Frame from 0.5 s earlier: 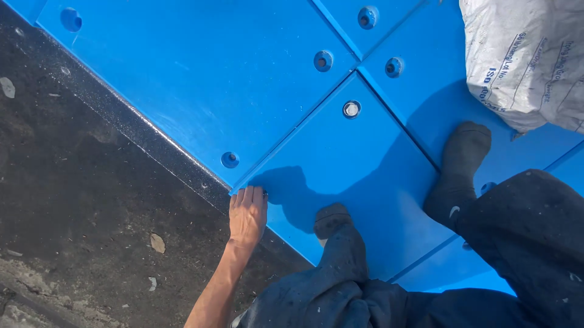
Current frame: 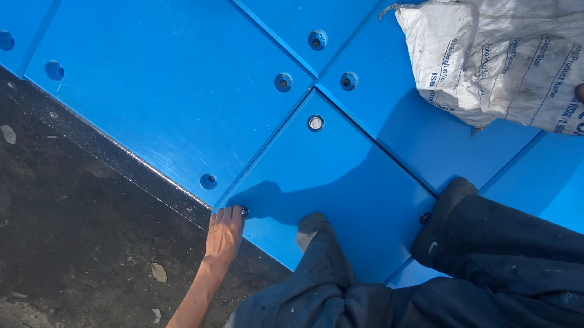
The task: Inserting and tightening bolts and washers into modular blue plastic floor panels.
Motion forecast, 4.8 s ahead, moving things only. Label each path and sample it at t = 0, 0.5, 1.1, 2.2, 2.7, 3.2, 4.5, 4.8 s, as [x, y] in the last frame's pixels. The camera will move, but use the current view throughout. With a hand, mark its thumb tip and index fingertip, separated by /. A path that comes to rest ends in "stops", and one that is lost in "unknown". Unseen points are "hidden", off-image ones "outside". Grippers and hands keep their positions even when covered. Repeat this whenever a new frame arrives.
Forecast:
white woven sack with blue print: hidden hidden [570, 34] outside outside stops
left hand: [243, 217]/[237, 213] [242, 222]/[245, 220] [466, 122]/[481, 51] [263, 26]/outside outside outside outside outside

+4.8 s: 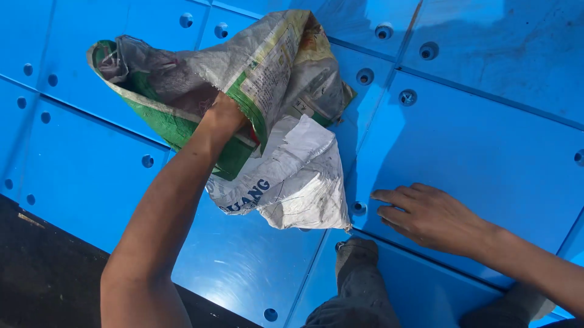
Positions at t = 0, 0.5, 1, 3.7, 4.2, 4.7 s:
green and grey printed sack: [233, 82] [243, 68] [247, 71] [271, 99] stops
handful of steel washers: hidden hidden hidden [227, 94] [233, 93] [215, 107]
left hand: [262, 104]/[266, 76] [385, 79]/[402, 59] [365, 77]/[376, 58] [202, 92]/[220, 80] [220, 94]/[224, 83] [195, 96]/[213, 84]
right hand: [391, 229]/[384, 216] outside outside/[532, 325] unknown

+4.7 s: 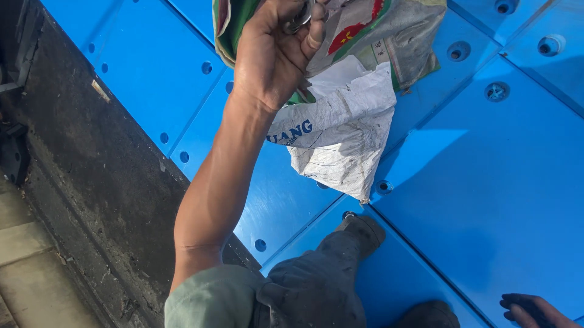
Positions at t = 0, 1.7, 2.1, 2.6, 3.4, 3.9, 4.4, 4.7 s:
white woven sack with blue print: [338, 128] hidden [321, 137] [319, 138] [328, 136] [335, 139] [341, 143] [339, 137]
handful of steel washers: [299, 18] hidden [255, 200] [289, 229] [319, 229] hidden hidden hidden
handful of steel hex bolts: hidden hidden hidden hidden hidden hidden [449, 225] [482, 282]
left hand: outside [282, 153]/[271, 139] [256, 182]/[261, 186] [293, 213]/[298, 214] [334, 220]/[343, 225] [345, 178]/[347, 175] [379, 148]/[387, 127] [386, 151]/[383, 143]

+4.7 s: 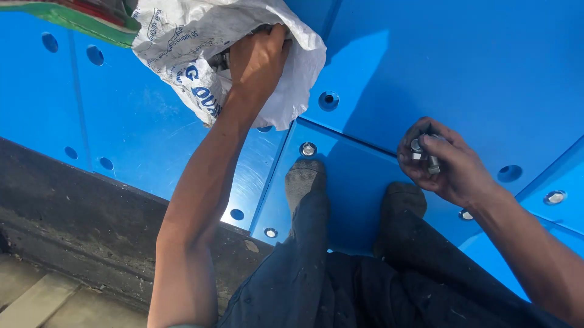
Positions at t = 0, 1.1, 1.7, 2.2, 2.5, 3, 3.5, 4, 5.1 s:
white woven sack with blue print: [228, 56] [214, 59] stops
handful of steel hex bolts: [423, 153] [346, 185] [305, 128] [314, 123] [309, 123] [336, 132] [312, 117] [320, 123] [316, 127]
left hand: [289, 49]/[282, 40] [360, 166]/[362, 178] [314, 134]/[318, 102] [325, 129]/[326, 109] [321, 128]/[322, 109] [348, 134]/[348, 123] [324, 119]/[320, 97] [334, 128]/[326, 98] [325, 136]/[323, 103]
right hand: [428, 137]/[414, 143] [457, 178]/[459, 171] [516, 192]/[520, 181] [499, 191]/[500, 180] [501, 193]/[498, 178] [497, 180]/[508, 175] [496, 167]/[550, 142] [498, 167]/[539, 150] [497, 164]/[527, 170]

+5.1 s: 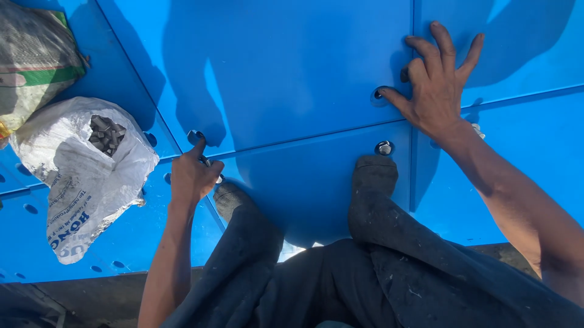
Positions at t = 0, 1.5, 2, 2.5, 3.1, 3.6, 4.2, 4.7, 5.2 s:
handful of steel hex bolts: [206, 163] [270, 177] [283, 166] [281, 149] [296, 160] [326, 142] [320, 137] [294, 127] [302, 135]
single steel washer: hidden hidden hidden hidden hidden hidden [323, 157] [307, 151] [304, 161]
left hand: [216, 166]/[203, 139] [256, 156]/[271, 155] [266, 138]/[294, 142] [265, 118]/[304, 116] [282, 120]/[338, 117] [310, 106]/[353, 116] [300, 105]/[329, 120] [267, 104]/[290, 125] [276, 103]/[292, 132]
right hand: [388, 92]/[414, 81] [283, 195]/[267, 167] [283, 161]/[276, 147] [308, 196]/[298, 167] [306, 195]/[302, 159] [329, 170]/[327, 155] [325, 160]/[335, 157] [318, 153]/[323, 147] [314, 162]/[314, 158]

